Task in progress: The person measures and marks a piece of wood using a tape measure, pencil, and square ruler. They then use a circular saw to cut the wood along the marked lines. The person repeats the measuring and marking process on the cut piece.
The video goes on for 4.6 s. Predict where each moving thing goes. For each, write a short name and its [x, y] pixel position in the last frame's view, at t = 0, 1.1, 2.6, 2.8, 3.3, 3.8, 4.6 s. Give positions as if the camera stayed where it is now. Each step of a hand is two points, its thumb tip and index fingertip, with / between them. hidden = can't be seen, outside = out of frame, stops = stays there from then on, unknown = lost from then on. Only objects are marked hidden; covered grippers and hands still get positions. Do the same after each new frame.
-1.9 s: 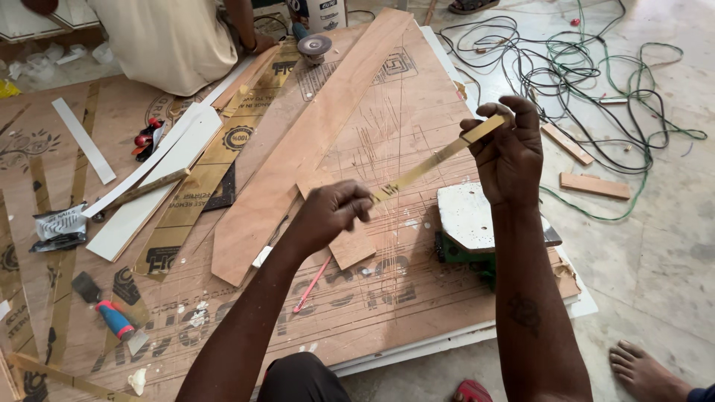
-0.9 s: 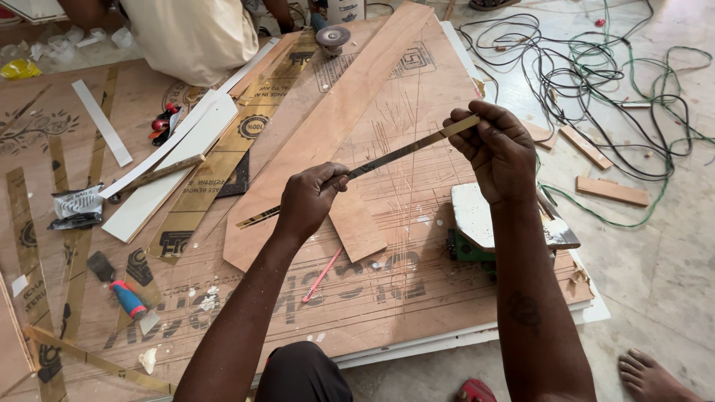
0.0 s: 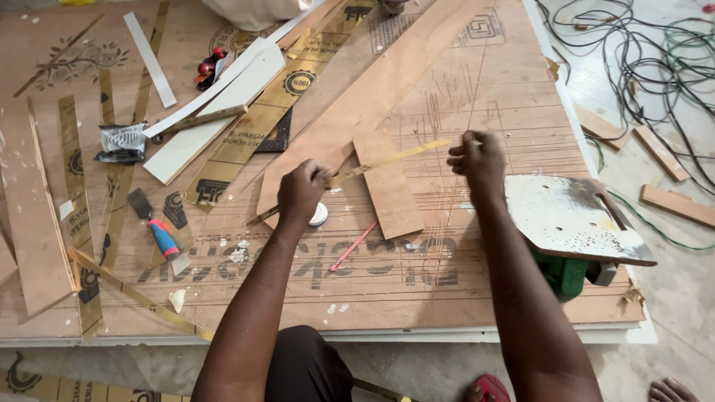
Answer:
thin gold laminate strip: [360, 171] [394, 174] [393, 204] stops
short rectangular plywood piece: [388, 188] [448, 226] [441, 230] [438, 234] [438, 224] [419, 216] [416, 219]
white and blue tape measure: [317, 213] [317, 213] [316, 218] [313, 219] [307, 220] [287, 234] [255, 255]
left hand: [328, 170]/[323, 174] [385, 180]/[384, 173] [315, 227]/[316, 208] [329, 220]/[330, 204] [347, 209]/[350, 205] [328, 212]/[327, 202] [250, 246]/[243, 241]
right hand: [467, 136]/[467, 135] [441, 277]/[455, 266] [426, 293]/[444, 253] [428, 299]/[443, 259] [419, 288]/[437, 251] [406, 269]/[429, 235] [406, 268]/[434, 241]

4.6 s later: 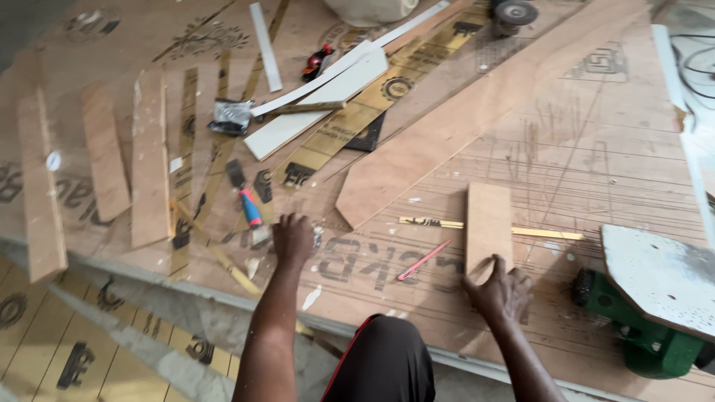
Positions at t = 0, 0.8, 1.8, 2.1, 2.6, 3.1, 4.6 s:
thin gold laminate strip: [460, 226] [460, 226] [460, 226] [460, 226] [469, 221] [439, 141] [489, 226]
short rectangular plywood piece: [489, 232] [485, 194] [513, 218] [512, 229] [532, 220] [529, 220] [510, 222]
white and blue tape measure: [315, 237] [293, 229] stops
black L-shaped try square: [368, 137] [373, 109] [420, 137] [414, 178] [385, 152] [385, 152] [495, 209]
left hand: [311, 227]/[306, 221] [353, 136]/[352, 134] [404, 184]/[395, 170] [389, 226]/[387, 208] [440, 227]/[435, 214] [411, 160]/[409, 155] [450, 259]/[456, 236]
right hand: [463, 281]/[497, 259] [456, 267]/[489, 244] [515, 262]/[513, 250] [511, 271]/[505, 257] [512, 279]/[521, 262] [485, 265]/[515, 256] [473, 253]/[479, 255]

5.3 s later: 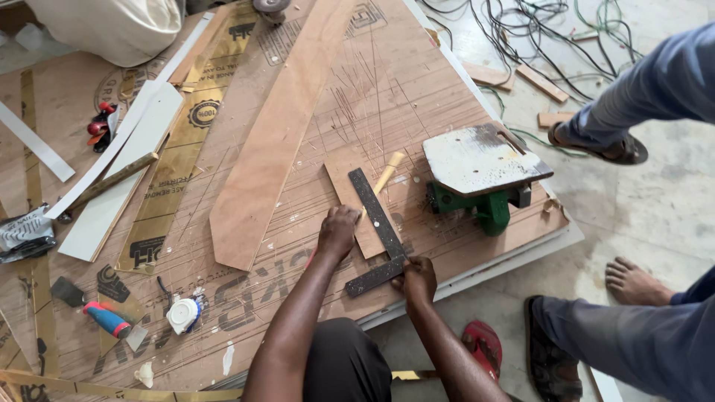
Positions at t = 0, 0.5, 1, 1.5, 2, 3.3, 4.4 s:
thin gold laminate strip: [380, 185] [392, 194] stops
short rectangular plywood piece: [352, 201] [349, 197] [347, 172] [348, 173] [341, 172] stops
black L-shaped try square: [382, 227] [383, 215] [381, 194] [363, 185] [361, 181] [360, 177] [362, 172]
left hand: [350, 223]/[358, 213] [374, 262]/[370, 220] [359, 215]/[369, 208] [376, 241]/[363, 208] [370, 246]/[364, 216] [378, 238]/[367, 212] [363, 210]/[371, 208]
right hand: [405, 262]/[407, 259] [418, 254]/[415, 250] [410, 232]/[409, 229] [389, 217]/[394, 225] [385, 220]/[387, 223] [389, 217]/[390, 228] [393, 211]/[394, 216]

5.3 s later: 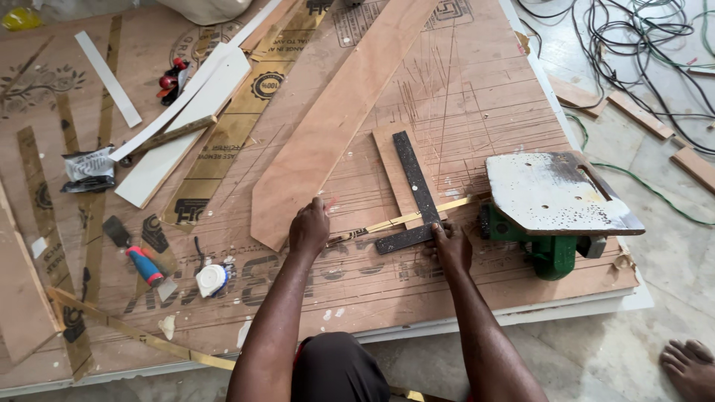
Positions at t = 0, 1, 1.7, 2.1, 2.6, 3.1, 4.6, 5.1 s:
thin gold laminate strip: [397, 221] [403, 219] [369, 228] [363, 231] [341, 235] [345, 230] [355, 228] [364, 216]
pink-red pencil: [331, 203] [367, 223] [325, 236] [326, 232] [344, 225] [347, 222] [351, 217] [354, 215]
left hand: [326, 212]/[320, 210] [362, 231]/[363, 221] [317, 241]/[318, 235] [321, 240]/[320, 231] [380, 225]/[388, 215] [381, 222]/[394, 215] [395, 220]/[404, 214] [397, 217]/[407, 214]

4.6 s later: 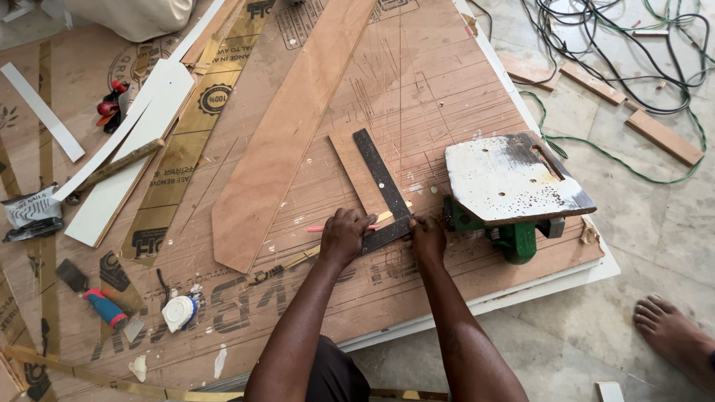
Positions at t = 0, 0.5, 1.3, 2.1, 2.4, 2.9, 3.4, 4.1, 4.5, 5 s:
thin gold laminate strip: [313, 252] [335, 241] stops
pink-red pencil: [321, 229] [323, 227] [327, 224] [328, 224] [328, 225] [327, 220] [336, 221] [340, 217] [341, 211] [343, 217]
left hand: [367, 226]/[376, 218] [369, 222]/[378, 218] [371, 223]/[378, 218] [370, 224]/[378, 218] [370, 223]/[378, 218] [368, 224]/[375, 215] [399, 244]/[394, 217] [396, 225]/[396, 218] [399, 229]/[396, 213] [400, 234]/[401, 212]
right hand: [412, 221]/[411, 222] [413, 220]/[412, 221] [412, 221]/[411, 220] [413, 221]/[412, 221] [412, 221]/[411, 221] [411, 220]/[411, 225] [409, 218]/[410, 228] [411, 216]/[410, 224] [413, 217]/[419, 201] [412, 217]/[415, 195]

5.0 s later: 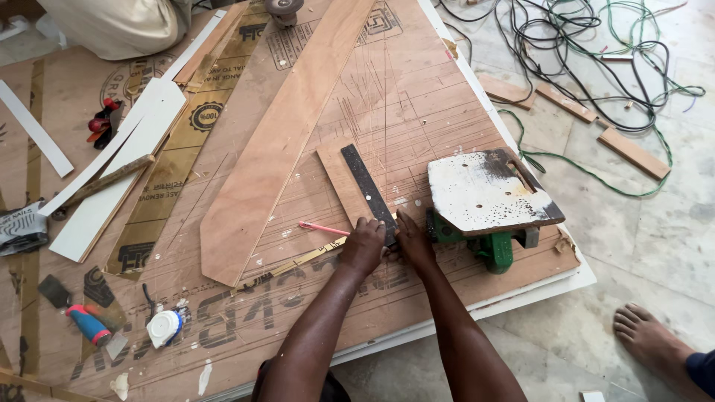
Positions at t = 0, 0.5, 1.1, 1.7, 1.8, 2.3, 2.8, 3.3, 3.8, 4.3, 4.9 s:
green circular saw with white base plate: [492, 205] [492, 205] [492, 205] [492, 205] [492, 205] [492, 205] [492, 205] [485, 208] [502, 223] [458, 257] [440, 257]
left hand: [382, 246]/[383, 223] [387, 249]/[384, 222] [371, 223]/[373, 223] [388, 250]/[386, 223] [387, 252]/[386, 224] [387, 243]/[388, 225] [379, 243]/[383, 227] [387, 245]/[383, 225] [378, 243]/[381, 230] [378, 235]/[380, 228] [373, 235]/[377, 232]
right hand: [394, 229]/[397, 207] [398, 228]/[401, 212] [397, 231]/[403, 221] [399, 232]/[398, 240] [398, 231]/[397, 239] [400, 231]/[402, 237] [472, 272]/[456, 273] [497, 242]/[494, 238] [543, 217]/[538, 216] [482, 244]/[485, 239] [471, 249]/[475, 245]

